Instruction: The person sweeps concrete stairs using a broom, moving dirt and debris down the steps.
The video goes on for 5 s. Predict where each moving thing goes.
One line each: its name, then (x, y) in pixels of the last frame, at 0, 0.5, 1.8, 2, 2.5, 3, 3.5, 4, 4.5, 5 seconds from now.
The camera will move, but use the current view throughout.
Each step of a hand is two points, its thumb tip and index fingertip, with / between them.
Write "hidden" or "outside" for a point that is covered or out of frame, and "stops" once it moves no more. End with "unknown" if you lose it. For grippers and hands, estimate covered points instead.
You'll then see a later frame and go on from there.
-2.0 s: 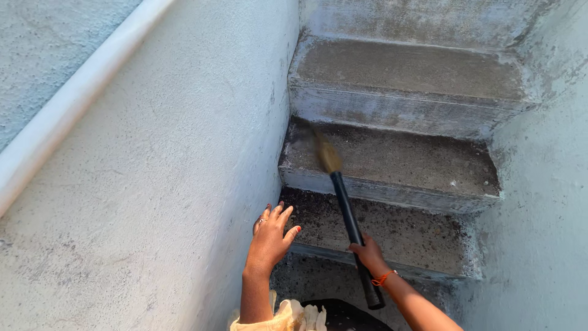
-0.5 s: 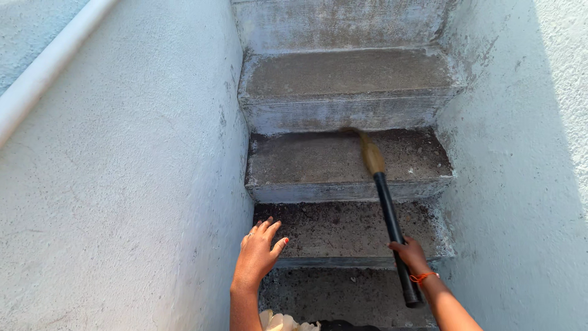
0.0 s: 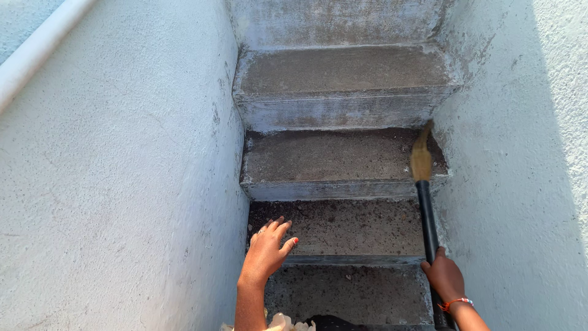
grass broom with black handle: (426, 207) (454, 207) (384, 231) (409, 215) (340, 215) (433, 206) (365, 202) (406, 194) (441, 197) (417, 191)
right hand: (422, 264)/(438, 252) (451, 263)/(470, 250) (427, 304)/(435, 273) (438, 293)/(453, 269) (373, 269)/(374, 239) (426, 248)/(425, 248) (388, 250)/(389, 241) (402, 233)/(406, 229) (432, 237)/(438, 233) (426, 249)/(437, 228)

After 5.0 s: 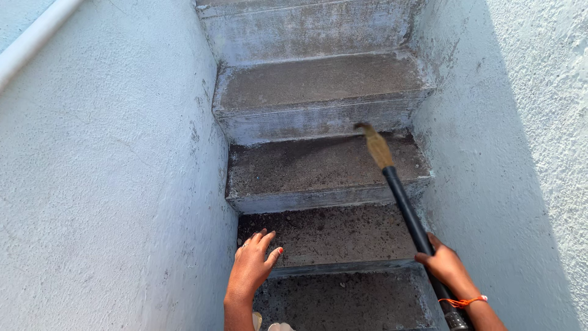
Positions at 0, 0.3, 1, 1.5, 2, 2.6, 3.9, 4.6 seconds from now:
grass broom with black handle: (401, 198) (400, 199) (426, 200) (446, 198) (362, 220) (366, 225) (300, 215) (319, 212)
left hand: (281, 249)/(272, 232) (285, 250)/(276, 232) (286, 251)/(276, 235) (289, 250)/(280, 231) (290, 248)/(280, 230) (284, 252)/(274, 233) (244, 271)/(232, 254) (242, 271)/(231, 255)
right hand: (414, 257)/(424, 234) (409, 248)/(419, 232) (435, 260)/(449, 239) (439, 253)/(454, 235) (392, 286)/(396, 254) (412, 300)/(414, 267) (328, 264)/(329, 230) (330, 276)/(340, 245)

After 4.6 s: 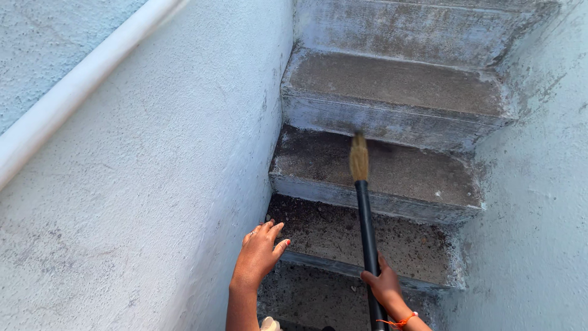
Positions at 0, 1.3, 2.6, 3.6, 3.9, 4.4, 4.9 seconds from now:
grass broom with black handle: (365, 210) (300, 188) (297, 217) (339, 235) (418, 228) (396, 224) (432, 230)
left hand: (288, 241)/(279, 223) (259, 245)/(249, 226) (283, 233)/(276, 213) (315, 229)/(308, 209) (318, 232)/(311, 211) (321, 234)/(314, 214) (323, 236)/(317, 216)
right hand: (361, 273)/(376, 247) (311, 234)/(320, 217) (307, 269)/(318, 247) (370, 299)/(375, 270) (438, 302)/(449, 277) (405, 290)/(419, 266) (437, 291)/(449, 267)

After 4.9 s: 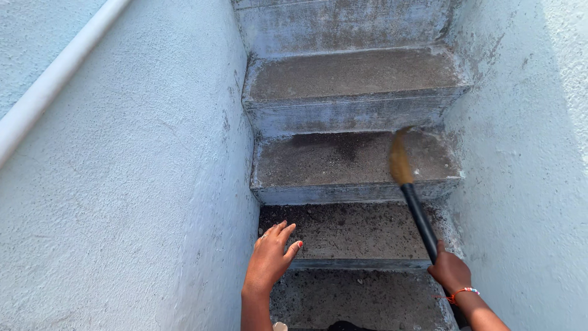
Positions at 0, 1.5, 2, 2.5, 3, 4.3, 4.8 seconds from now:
grass broom with black handle: (416, 208) (333, 191) (331, 200) (295, 217) (280, 210) (313, 202) (325, 202)
left hand: (300, 244)/(291, 225) (276, 256)/(266, 239) (272, 257)/(262, 238) (263, 261)/(253, 244) (258, 267)/(248, 250) (271, 274)/(260, 249) (263, 271)/(251, 248)
right hand: (433, 268)/(441, 241) (345, 231)/(352, 210) (354, 252)/(357, 222) (319, 267)/(320, 244) (298, 246)/(303, 236) (322, 246)/(327, 238) (335, 246)/(340, 236)

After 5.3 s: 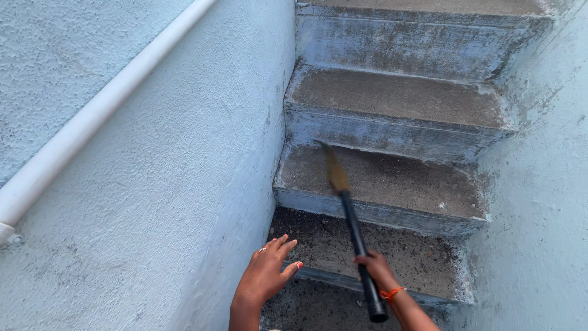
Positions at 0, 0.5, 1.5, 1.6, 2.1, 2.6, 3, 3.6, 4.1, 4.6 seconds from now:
grass broom with black handle: (352, 218) (328, 226) (407, 234) (361, 228) (456, 244) (493, 273) (495, 281) (499, 276) (483, 264) (493, 267)
left hand: (301, 266)/(293, 241) (306, 264)/(297, 242) (318, 265)/(312, 241) (320, 268)/(313, 244) (307, 268)/(300, 246) (345, 259)/(340, 238) (361, 262)/(359, 239) (370, 273)/(366, 251) (383, 262)/(378, 240) (358, 262)/(353, 239)
right hand: (353, 260)/(357, 255) (346, 273)/(348, 268) (389, 295)/(400, 288) (362, 288)/(371, 271) (451, 291)/(450, 294) outside outside outside/(525, 320) (496, 330)/(502, 307) (473, 324)/(500, 313)

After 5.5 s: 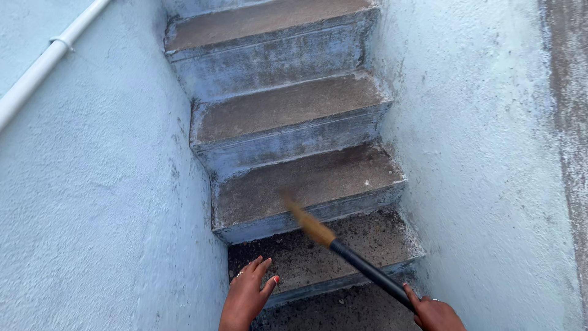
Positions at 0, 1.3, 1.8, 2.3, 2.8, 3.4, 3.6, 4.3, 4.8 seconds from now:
grass broom with black handle: (354, 258) (339, 238) (307, 265) (351, 231) (401, 216) (293, 224) (295, 196) (274, 196) (297, 173)
left hand: (277, 278)/(267, 259) (263, 288)/(254, 268) (262, 287)/(252, 269) (261, 284)/(252, 266) (258, 283)/(249, 263) (224, 297)/(214, 279) (217, 306)/(206, 289) (210, 308)/(201, 292) (209, 303)/(199, 288)
right hand: (418, 316)/(406, 282) (390, 293)/(386, 264) (364, 304)/(353, 276) (375, 295)/(379, 266) (402, 278)/(417, 252) (348, 261)/(330, 232) (338, 231)/(332, 206) (312, 213)/(311, 195) (355, 216)/(355, 191)

